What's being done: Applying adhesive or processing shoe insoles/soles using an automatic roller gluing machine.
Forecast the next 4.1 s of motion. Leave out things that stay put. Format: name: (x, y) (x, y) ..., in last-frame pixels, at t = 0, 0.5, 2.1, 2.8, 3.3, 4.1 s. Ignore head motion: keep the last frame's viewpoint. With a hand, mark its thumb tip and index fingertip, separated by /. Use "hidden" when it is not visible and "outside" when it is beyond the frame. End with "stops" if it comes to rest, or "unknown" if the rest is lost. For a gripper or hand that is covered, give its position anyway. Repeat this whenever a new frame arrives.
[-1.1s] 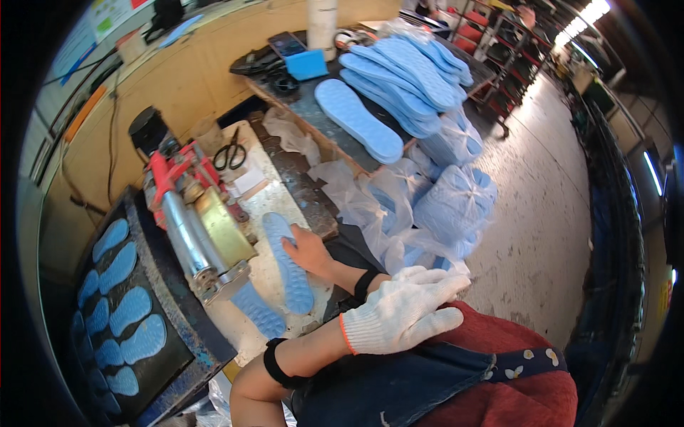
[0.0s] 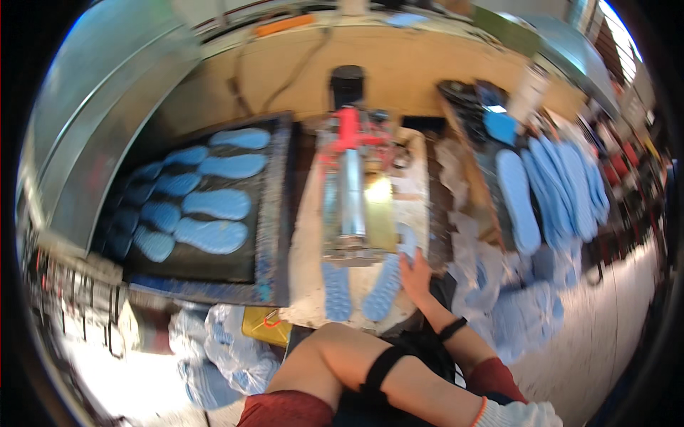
blue textured insole: (388, 280) (380, 267) (398, 284) (354, 304) (397, 289) (427, 232)
left hand: outside (474, 408)/(498, 380) (333, 326)/(337, 310) (331, 292)/(332, 280) (274, 242)/(284, 241) (274, 242)/(277, 231)
right hand: (401, 255)/(409, 252) (391, 248)/(401, 244) (414, 259)/(412, 256) (357, 295)/(351, 276) (405, 262)/(406, 252) (433, 232)/(436, 215)

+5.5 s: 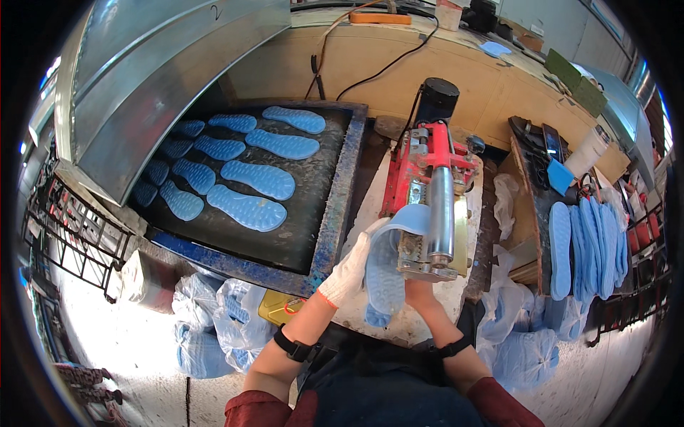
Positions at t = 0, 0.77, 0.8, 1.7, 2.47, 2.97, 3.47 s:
blue textured insole: (384, 254) (312, 210) (310, 210) (316, 209) stops
blue textured insole: (376, 317) (405, 302) (409, 305) (467, 218) (414, 218) (369, 266) (345, 146)
left hand: (363, 229)/(387, 219) (305, 179)/(315, 187) (303, 179)/(312, 188) (395, 214)/(404, 172) (388, 217)/(391, 193) (340, 227)/(376, 234) (334, 121)/(335, 125)
right hand: (400, 268)/(397, 253) (408, 284)/(408, 276) (413, 285)/(411, 277) (482, 241)/(471, 224) (429, 264)/(436, 250) (427, 270)/(434, 254) (418, 279)/(424, 262)

